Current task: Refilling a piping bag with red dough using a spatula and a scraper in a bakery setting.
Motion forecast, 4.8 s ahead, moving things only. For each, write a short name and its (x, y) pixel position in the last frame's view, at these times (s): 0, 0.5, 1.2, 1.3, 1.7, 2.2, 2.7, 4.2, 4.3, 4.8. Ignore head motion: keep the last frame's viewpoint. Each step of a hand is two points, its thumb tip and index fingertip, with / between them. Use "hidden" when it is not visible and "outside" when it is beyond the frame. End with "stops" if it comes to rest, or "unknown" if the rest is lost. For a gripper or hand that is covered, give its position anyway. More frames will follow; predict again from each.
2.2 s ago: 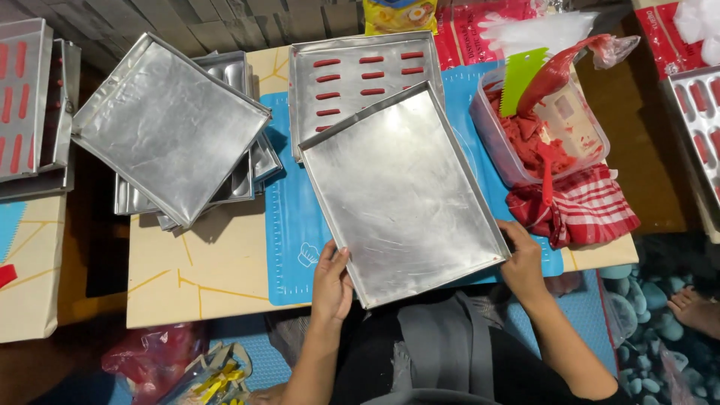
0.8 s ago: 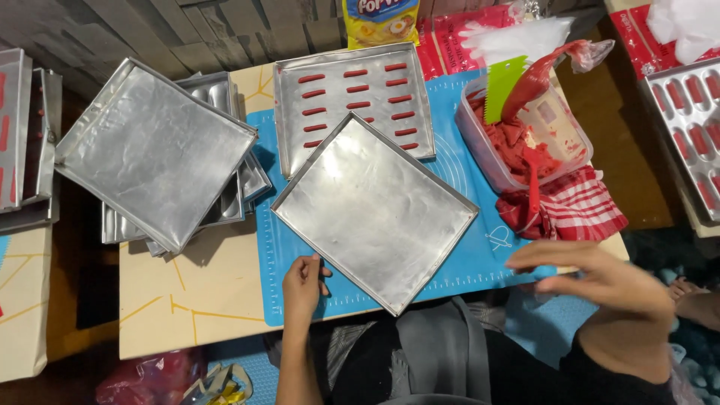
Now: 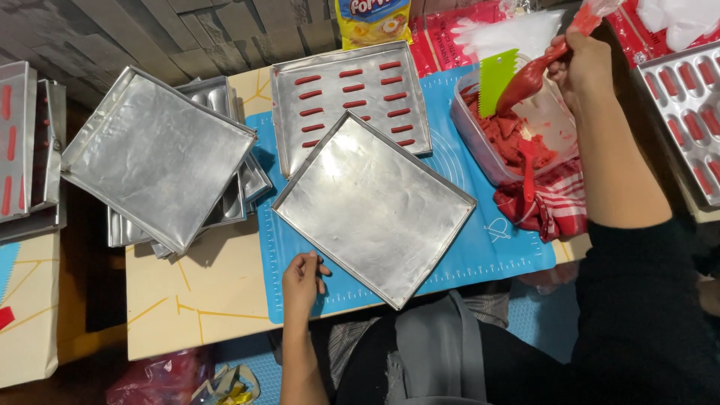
piping bag of red dough: (538, 70) (589, 59) (426, 196) (414, 197) (401, 206) (385, 214) (382, 214) (401, 210) (398, 212) (412, 211)
red spatula: (529, 169) (529, 169) (529, 169) (529, 169) (529, 169) (529, 169) (529, 169) (529, 169) (529, 169) (563, 166)
left hand: (313, 252)/(322, 262) (442, 215)/(458, 211) (434, 170)/(435, 187) (423, 170)/(419, 197) (402, 178)/(407, 199) (388, 179)/(391, 194) (377, 178)/(385, 195) (413, 175)/(398, 180) (409, 171)/(399, 179) (431, 177)/(425, 192)
right hand: (570, 33)/(556, 41) (647, 23)/(606, 34) (499, 205)/(469, 238) (490, 194)/(470, 234) (469, 202)/(459, 242) (456, 215)/(451, 255) (456, 221)/(454, 260) (417, 317)/(423, 272) (446, 284)/(455, 232) (567, 182)/(571, 173)

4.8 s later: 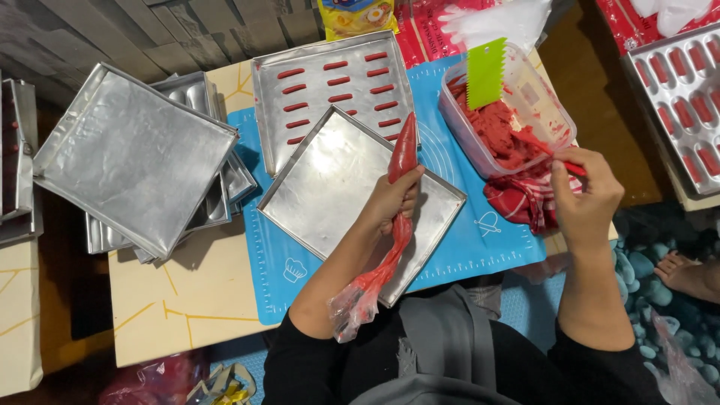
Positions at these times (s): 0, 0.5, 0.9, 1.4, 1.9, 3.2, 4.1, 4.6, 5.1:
piping bag of red dough: (402, 202) (411, 205) (424, 206) (436, 204) (442, 202) (452, 195) (440, 181) (427, 178) (371, 192)
red spatula: (548, 151) (548, 133) (543, 120) (507, 144) (504, 143) (541, 140) (530, 138) (540, 129) (539, 140)
left hand: (419, 168)/(414, 183) (423, 158)/(430, 185) (441, 156)/(446, 188) (461, 150)/(462, 182) (454, 141)/(462, 175) (481, 152)/(475, 188) (460, 176)/(445, 154) (467, 152)/(449, 160) (364, 146)/(383, 165)
right hand: (553, 167)/(556, 158) (584, 155)/(586, 142) (572, 169)/(572, 149) (539, 181)/(534, 166) (540, 183)/(540, 166) (577, 169)/(575, 158) (557, 179)/(561, 169) (570, 158)/(575, 150) (575, 120)/(565, 121)

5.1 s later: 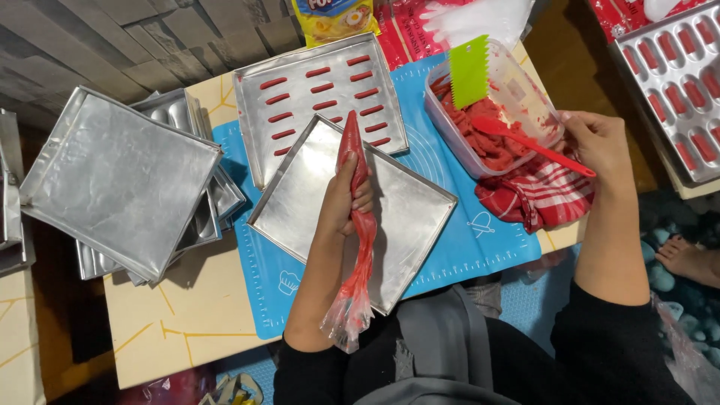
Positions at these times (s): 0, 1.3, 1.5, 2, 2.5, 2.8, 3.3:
piping bag of red dough: (360, 200) (364, 184) (367, 184) (407, 199) (373, 215) (374, 232) (362, 229)
left hand: (350, 155)/(371, 172) (326, 160)/(331, 156) (337, 162)/(340, 159) (390, 187)/(419, 163) (392, 195)/(417, 210) (388, 210)/(402, 235) (373, 204)/(374, 229)
right hand: (566, 117)/(556, 117) (469, 209)/(483, 205) (408, 229)/(436, 183) (457, 178)/(450, 217) (463, 191)/(458, 234) (456, 213)/(459, 255) (460, 220)/(463, 261)

